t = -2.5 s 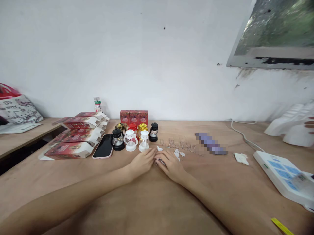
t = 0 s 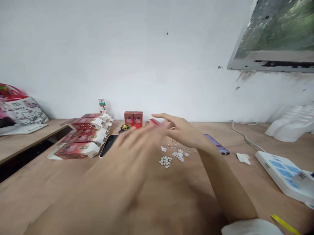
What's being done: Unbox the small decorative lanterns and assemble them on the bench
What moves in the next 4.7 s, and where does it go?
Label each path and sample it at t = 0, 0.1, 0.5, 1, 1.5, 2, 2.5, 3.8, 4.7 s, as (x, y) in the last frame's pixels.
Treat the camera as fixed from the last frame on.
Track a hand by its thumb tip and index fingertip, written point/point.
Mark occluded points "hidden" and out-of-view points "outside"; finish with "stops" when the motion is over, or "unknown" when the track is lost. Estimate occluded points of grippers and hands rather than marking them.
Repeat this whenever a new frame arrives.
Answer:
red printed lantern box: (153, 124) (151, 128) (146, 132) (147, 132) (147, 132) (145, 131) (141, 123) (126, 114) (127, 113)
small red lantern: hidden hidden hidden hidden hidden hidden hidden (164, 108) (151, 158)
right hand: (158, 129)/(152, 118) (158, 126)/(153, 113) (153, 128)/(148, 121) (154, 130)/(148, 125) (156, 133)/(150, 126) (156, 125)/(147, 119) (166, 123)/(154, 122) (184, 103)/(183, 109) (147, 133)/(147, 129)

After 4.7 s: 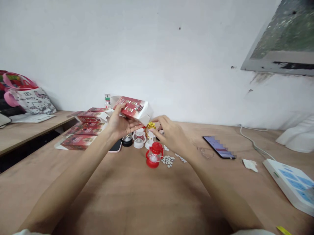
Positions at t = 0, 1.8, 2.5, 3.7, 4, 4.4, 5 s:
red printed lantern box: (133, 108) hidden (89, 124) (92, 122) (91, 126) (94, 120) (94, 120)
small red lantern: (155, 155) (155, 155) (155, 155) (154, 156) (154, 157) (156, 139) (160, 141)
right hand: (152, 130)/(152, 126) (163, 122)/(166, 105) (162, 132)/(160, 129) (160, 157)/(154, 154) (160, 151)/(156, 152) (160, 133)/(154, 129) (158, 146)/(158, 134)

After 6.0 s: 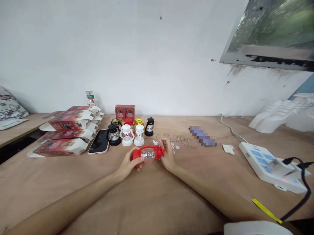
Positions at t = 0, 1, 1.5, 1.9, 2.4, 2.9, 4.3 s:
small red lantern: (149, 154) (148, 154) (148, 153) (148, 153) (146, 149) (142, 144) (138, 155)
left hand: (146, 157)/(142, 154) (146, 155)/(145, 152) (145, 154)/(144, 152) (145, 154)/(145, 153) (144, 150)/(142, 149) (141, 148)/(138, 149) (146, 162)/(138, 149)
right hand: (160, 140)/(159, 143) (158, 141)/(158, 144) (157, 141)/(156, 144) (156, 141)/(155, 145) (161, 140)/(159, 143) (165, 129)/(165, 135) (161, 129)/(158, 129)

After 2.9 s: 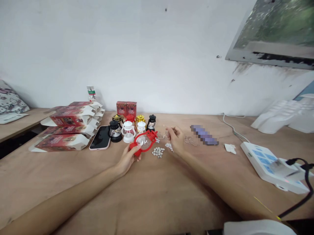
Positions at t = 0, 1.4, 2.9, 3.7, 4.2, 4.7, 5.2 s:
small red lantern: (144, 142) (140, 152) (139, 156) (138, 154) (138, 154) (142, 153) (143, 154)
left hand: (142, 146)/(139, 146) (148, 160)/(140, 147) (142, 159)/(148, 150) (140, 159)/(145, 149) (139, 159)/(145, 149) (143, 156)/(146, 144) (143, 158)/(143, 147)
right hand: (167, 127)/(167, 133) (162, 127)/(160, 127) (150, 154)/(150, 157) (161, 141)/(159, 142) (163, 145)/(153, 142) (162, 143)/(158, 144) (158, 152)/(154, 152)

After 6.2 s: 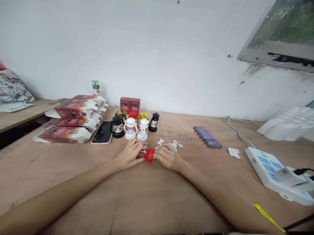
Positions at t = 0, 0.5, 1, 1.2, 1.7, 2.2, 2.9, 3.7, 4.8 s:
small red lantern: (145, 154) (145, 151) (146, 152) (146, 152) (145, 153) (145, 154) (145, 154) (144, 154) (142, 147)
left hand: (145, 157)/(146, 151) (145, 156)/(145, 148) (145, 156)/(149, 145) (144, 156)/(148, 145) (146, 158)/(149, 147) (147, 159)/(149, 149) (147, 160)/(148, 149) (147, 159)/(147, 149) (142, 149)/(146, 144)
right hand: (155, 155)/(153, 157) (174, 138)/(172, 138) (173, 141)/(170, 142) (158, 156)/(156, 153) (157, 157)/(153, 156) (157, 157)/(154, 158) (159, 157)/(154, 159) (157, 155)/(153, 157) (154, 153)/(153, 146)

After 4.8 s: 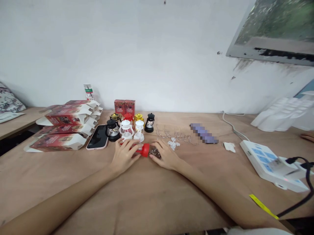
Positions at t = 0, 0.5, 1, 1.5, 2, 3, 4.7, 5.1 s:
small red lantern: (138, 149) (141, 144) (154, 127) (151, 128) (151, 132) stops
red printed lantern box: (130, 107) (130, 107) (130, 107) (130, 107) (130, 107) (128, 131) (142, 153) (139, 153)
left hand: (139, 152)/(142, 146) (142, 152)/(155, 150) (158, 137)/(163, 140) (156, 135)/(160, 138) (132, 101)/(135, 94) (134, 133)/(126, 101) (136, 163)/(139, 146) (134, 161)/(143, 151)
right hand: (151, 155)/(150, 148) (149, 157)/(149, 151) (149, 155)/(150, 155) (149, 155)/(149, 154) (149, 158)/(149, 153) (156, 160)/(165, 148) (156, 154)/(154, 157) unknown

